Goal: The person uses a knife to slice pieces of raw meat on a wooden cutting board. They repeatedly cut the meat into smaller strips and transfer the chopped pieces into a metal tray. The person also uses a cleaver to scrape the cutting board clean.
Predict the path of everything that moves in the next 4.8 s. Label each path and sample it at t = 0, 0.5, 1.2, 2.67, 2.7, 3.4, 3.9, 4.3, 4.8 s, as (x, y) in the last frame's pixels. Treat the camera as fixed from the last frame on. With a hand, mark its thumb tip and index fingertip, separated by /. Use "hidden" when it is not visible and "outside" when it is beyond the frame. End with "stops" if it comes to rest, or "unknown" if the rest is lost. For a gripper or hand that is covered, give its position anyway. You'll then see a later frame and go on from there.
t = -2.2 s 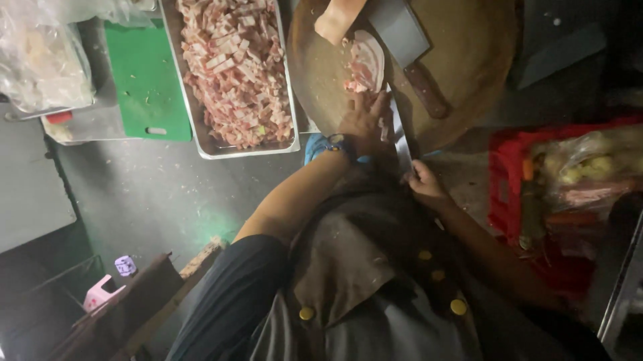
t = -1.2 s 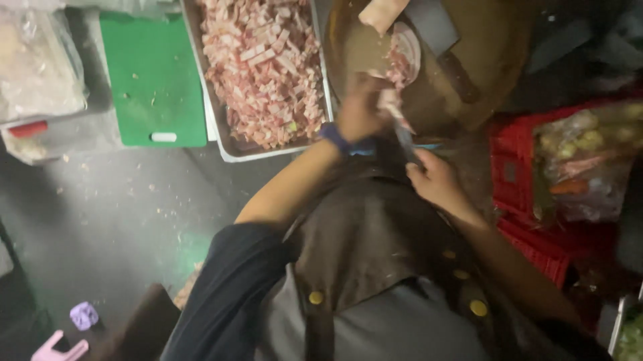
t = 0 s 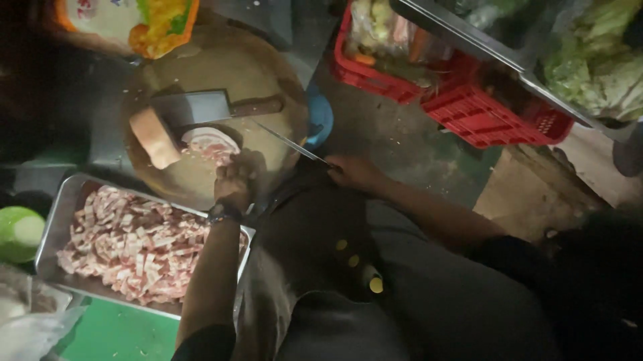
slim kitchen knife: (299, 149) (272, 174) (315, 164) (314, 138) (314, 137) (312, 152) (300, 150) (313, 163) (284, 139)
curved pork belly slice: (211, 144) (211, 144) (212, 136) (266, 154) (265, 153) (280, 153) stops
left hand: (251, 178)/(244, 170) (211, 217)/(203, 210) (233, 136)/(186, 134) (259, 160)/(235, 158) (259, 161)/(235, 157) (294, 157)/(277, 131) (300, 159)/(273, 132) (291, 151)/(268, 129) (287, 151)/(267, 129)
right hand: (330, 172)/(322, 161) (304, 181)/(298, 174) (352, 171)/(335, 161) (341, 153)/(335, 141) (342, 152)/(336, 139) (336, 167)/(322, 154) (319, 176)/(309, 155) (341, 177)/(333, 165) (304, 148)/(292, 137)

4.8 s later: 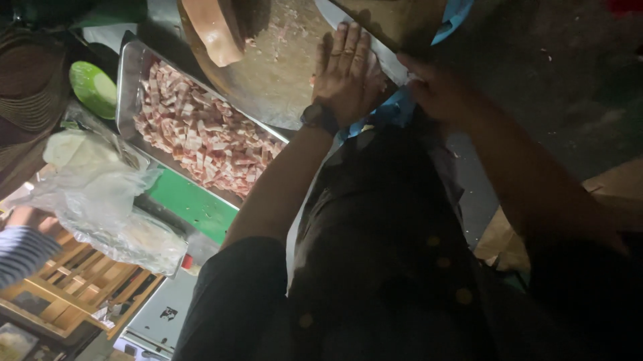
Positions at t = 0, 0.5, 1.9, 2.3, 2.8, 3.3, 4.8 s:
slim kitchen knife: (385, 58) (393, 70) (381, 86) (377, 93) (373, 95) (367, 103) (428, 101)
curved pork belly slice: (370, 72) (370, 73) (366, 55) (360, 57) (354, 54) (350, 56) hidden
left hand: (383, 77)/(365, 33) (379, 72)/(364, 31) (377, 73)/(360, 25) (383, 75)/(350, 21) (383, 70)/(348, 19) (377, 67)/(343, 17) (365, 29)/(337, 13)
right hand: (410, 82)/(398, 57) (419, 97)/(407, 68) (395, 117)/(387, 83) (383, 108)/(375, 77) (381, 110)/(369, 76) (378, 116)/(367, 79) (471, 134)/(457, 106)

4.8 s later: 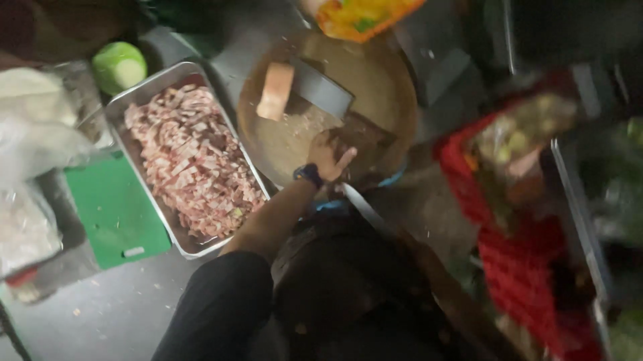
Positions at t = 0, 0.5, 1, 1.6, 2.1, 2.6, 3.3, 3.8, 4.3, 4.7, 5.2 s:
slim kitchen knife: (368, 211) (411, 173) (465, 127) (307, 185) (283, 212) (265, 243) (321, 217) hidden hidden hidden (349, 177)
cleaver with wooden handle: (327, 93) (327, 93) (332, 84) (256, 245) (204, 338) outside outside (217, 338) (228, 295) (211, 283) (164, 277)
left hand: (357, 150)/(342, 134) (363, 131)/(345, 130) (353, 108)/(350, 107) (260, 256)/(267, 258) (217, 335)/(224, 313) (205, 348)/(214, 340) (194, 353)/(185, 351) (231, 341)/(230, 345) (230, 324)/(229, 318) (226, 316)/(222, 313) (206, 304)/(204, 300)
right hand: (387, 242)/(383, 222) (453, 194)/(447, 181) (443, 169)/(446, 182) (320, 202)/(334, 201) (295, 226)/(308, 211) (283, 259)/(282, 248) (322, 247)/(332, 244) (270, 285)/(275, 277) (305, 237)/(313, 230) (329, 219)/(346, 222) (353, 201)/(371, 203)

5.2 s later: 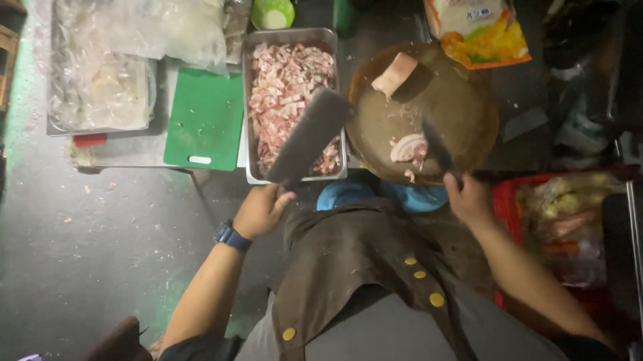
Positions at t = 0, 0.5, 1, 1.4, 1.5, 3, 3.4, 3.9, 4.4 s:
slim kitchen knife: (442, 153) (426, 181) (430, 149) (439, 176) (401, 182) (394, 185) (473, 146) (443, 182) (481, 150)
cleaver with wooden handle: (305, 138) (286, 120) (342, 146) (303, 131) (339, 146) (372, 130) (376, 161) (362, 128) (402, 148)
left hand: (302, 191)/(291, 195) (291, 180)/(280, 183) (323, 206)/(313, 206) (299, 184)/(282, 191) (325, 193)/(310, 193) (347, 188)/(337, 188) (350, 205)/(338, 202) (351, 178)/(337, 180) (377, 200)/(360, 199)
right hand: (439, 174)/(449, 185) (422, 206)/(430, 214) (430, 182)/(431, 192) (441, 205)/(452, 233) (411, 201)/(416, 207) (415, 204)/(420, 208) (471, 179)/(468, 187) (455, 209)/(457, 211) (474, 189)/(474, 195)

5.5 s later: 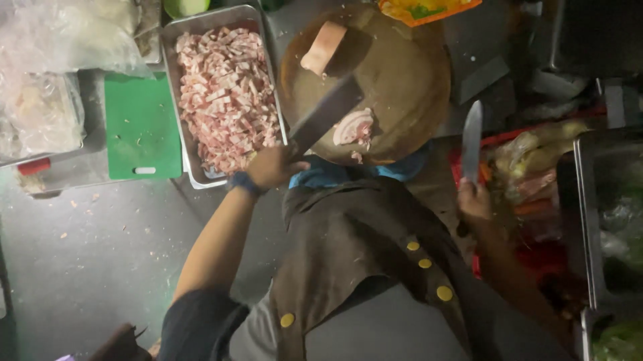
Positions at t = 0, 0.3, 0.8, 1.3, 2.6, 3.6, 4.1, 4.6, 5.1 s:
slim kitchen knife: (471, 150) (451, 160) (450, 180) (409, 139) (375, 124) (383, 140) (383, 141) (390, 141) (363, 127)
cleaver with wooden handle: (323, 116) (402, 95) (421, 57) (414, 58) stops
curved pork belly slice: (354, 127) (354, 127) (354, 127) (368, 122) (375, 139) (365, 135) (367, 133) (367, 131) (361, 133)
left hand: (311, 163)/(290, 163) (359, 120)/(349, 114) (375, 101)/(364, 80) (369, 132)/(363, 112) (375, 137)/(372, 134) (369, 135)/(366, 128) (369, 132)/(364, 126) stops
right hand: (461, 178)/(464, 183) (449, 185)/(453, 199) (453, 200)/(452, 201) (431, 171)/(432, 155) (391, 157)/(401, 151) (407, 162)/(407, 163) (409, 176)/(416, 173) (422, 172)/(423, 167) (391, 162)/(392, 155)

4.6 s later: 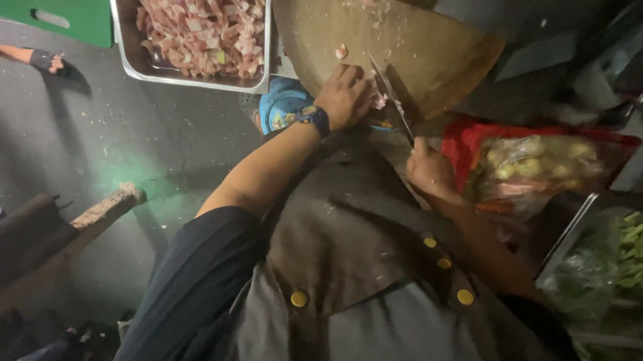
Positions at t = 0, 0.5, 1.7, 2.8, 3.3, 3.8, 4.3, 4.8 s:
slim kitchen knife: (396, 106) (372, 76) (389, 111) (377, 112) (375, 117) (383, 116) (384, 109) (350, 77)
curved pork belly slice: (376, 96) (367, 96) (369, 97) (350, 99) (343, 101) (353, 96) stops
left hand: (371, 96)/(371, 82) (373, 92)/(370, 79) (367, 98)/(360, 80) (357, 103)/(354, 83) (353, 102)/(345, 78) (352, 104)/(352, 78) stops
right hand: (414, 158)/(418, 152) (386, 133)/(391, 124) (413, 160)/(416, 152) (398, 144)/(394, 140) (396, 143)/(391, 150) (394, 144)/(392, 140) (408, 132)/(407, 158) (377, 124)/(379, 112)

